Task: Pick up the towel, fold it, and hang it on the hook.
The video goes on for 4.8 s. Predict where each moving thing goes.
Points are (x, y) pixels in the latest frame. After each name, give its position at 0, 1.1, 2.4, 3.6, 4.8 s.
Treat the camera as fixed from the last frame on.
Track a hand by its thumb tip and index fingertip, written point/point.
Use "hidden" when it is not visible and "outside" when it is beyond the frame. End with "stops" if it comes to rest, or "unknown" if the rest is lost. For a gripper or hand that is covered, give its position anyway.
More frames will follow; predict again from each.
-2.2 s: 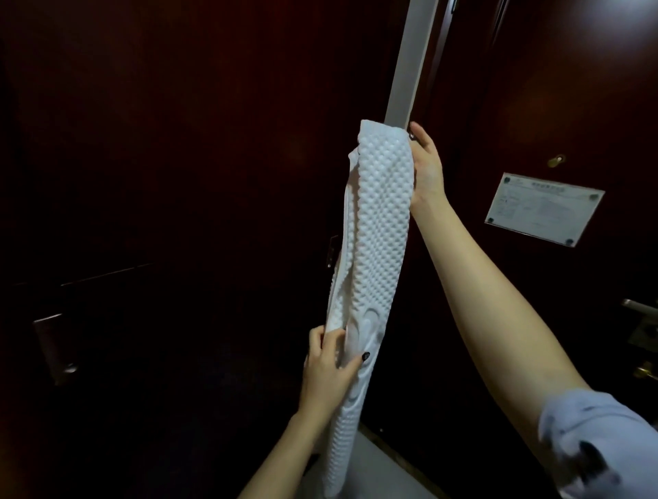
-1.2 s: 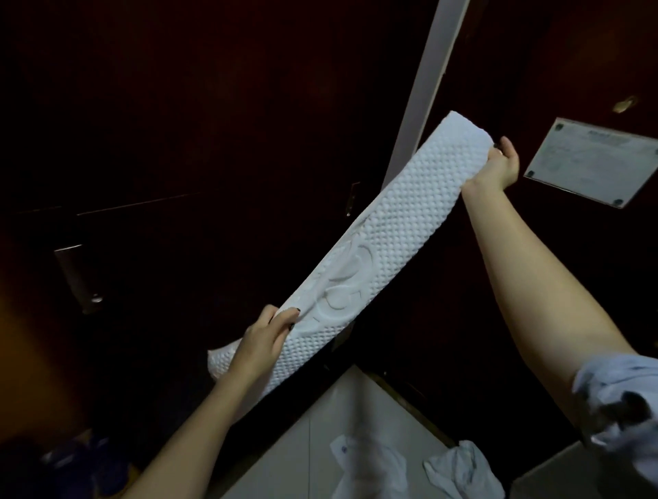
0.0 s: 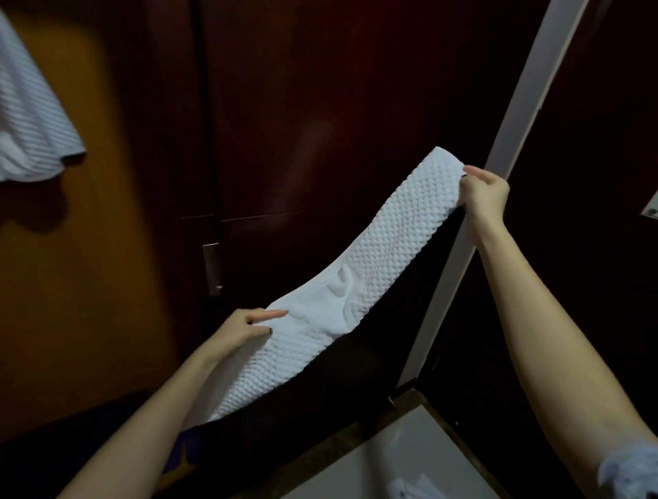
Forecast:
white waffle-textured towel: (329, 298) outside outside outside outside
left hand: (272, 331)/(287, 312) outside outside outside outside
right hand: (465, 187)/(462, 172) outside outside outside outside

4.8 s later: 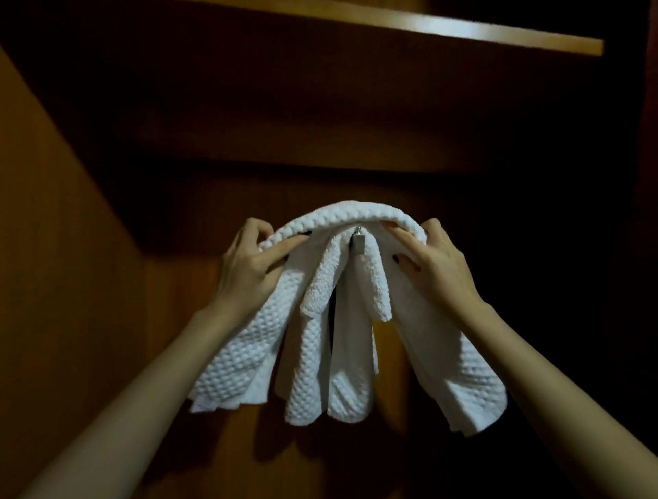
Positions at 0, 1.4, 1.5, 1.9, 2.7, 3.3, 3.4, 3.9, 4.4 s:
white waffle-textured towel: (350, 213) (371, 231) (370, 230) (376, 242) (472, 475) stops
left hand: (277, 254)/(299, 229) (282, 409)/(298, 360) (297, 422)/(312, 367) (332, 417)/(337, 366) outside unknown
right hand: (405, 254)/(389, 220) (392, 394)/(394, 347) (376, 400)/(375, 354) (371, 404)/(360, 369) outside unknown

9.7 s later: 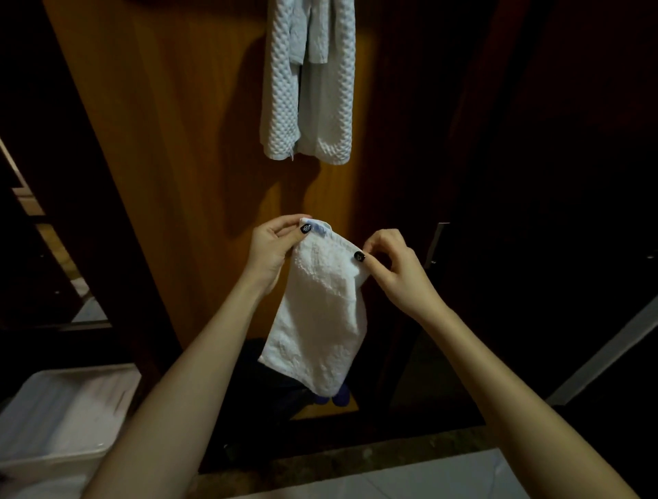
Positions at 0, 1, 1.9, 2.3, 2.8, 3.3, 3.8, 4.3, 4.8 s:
white washcloth with blue flower: (321, 307) (297, 298) (304, 287) (317, 305) (325, 308) (326, 299) (320, 321) (318, 305) (354, 282)
left hand: (309, 228)/(310, 218) (295, 227)/(294, 216) (290, 228)/(290, 219) (286, 232)/(284, 226) (293, 251)/(307, 248) (320, 266)/(327, 251) (316, 261)/(312, 243) (318, 260)/(306, 237) (336, 299)/(338, 276)
right hand: (359, 253)/(361, 255) (323, 301)/(310, 283) (361, 274)/(361, 271) (367, 251)/(371, 252) (375, 252)/(363, 250) (359, 257)/(349, 248) (335, 250)/(336, 247) (327, 237)/(342, 235) (351, 195)/(363, 199)

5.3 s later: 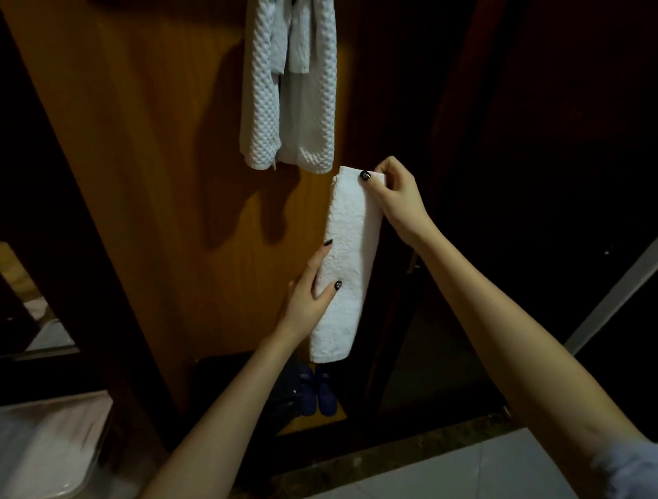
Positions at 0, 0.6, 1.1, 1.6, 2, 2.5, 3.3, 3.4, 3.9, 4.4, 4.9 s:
white washcloth with blue flower: (347, 262) (356, 241) (358, 241) (312, 162) (295, 18) outside outside outside outside outside outside
left hand: (339, 281)/(331, 239) (331, 286)/(318, 278) (324, 291)/(317, 275) (247, 183)/(266, 184) (190, 14)/(205, 7) outside (223, 3)/outside (235, 11)/(235, 2) outside (234, 14)/outside (363, 217)/(377, 188)
right hand: (362, 175)/(374, 184) (390, 160)/(399, 172) (406, 158)/(414, 170) (408, 118)/(387, 100) (407, 18)/outside outside (332, 4)/(325, 8) (325, 17)/(323, 27) (327, 9)/(318, 1) (358, 34)/(354, 7) (418, 241)/(415, 206)

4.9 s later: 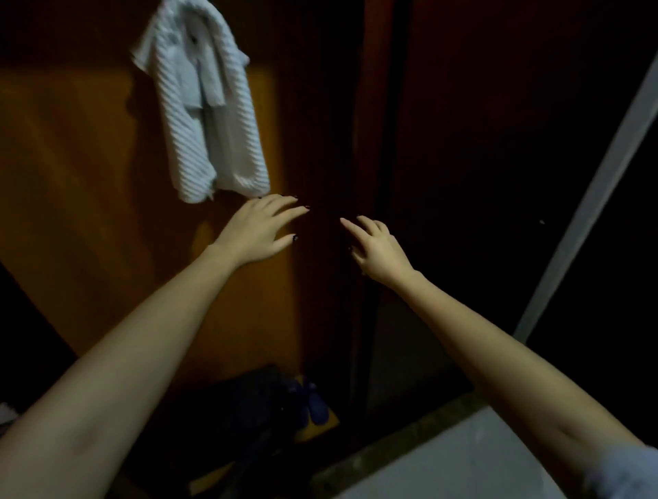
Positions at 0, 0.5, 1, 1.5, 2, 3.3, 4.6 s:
left hand: (295, 236)/(304, 206) (495, 332)/(515, 309) (653, 389)/outside outside (620, 495)/(643, 498) outside outside
right hand: (353, 248)/(346, 216) (574, 375)/(563, 339) outside outside outside outside outside

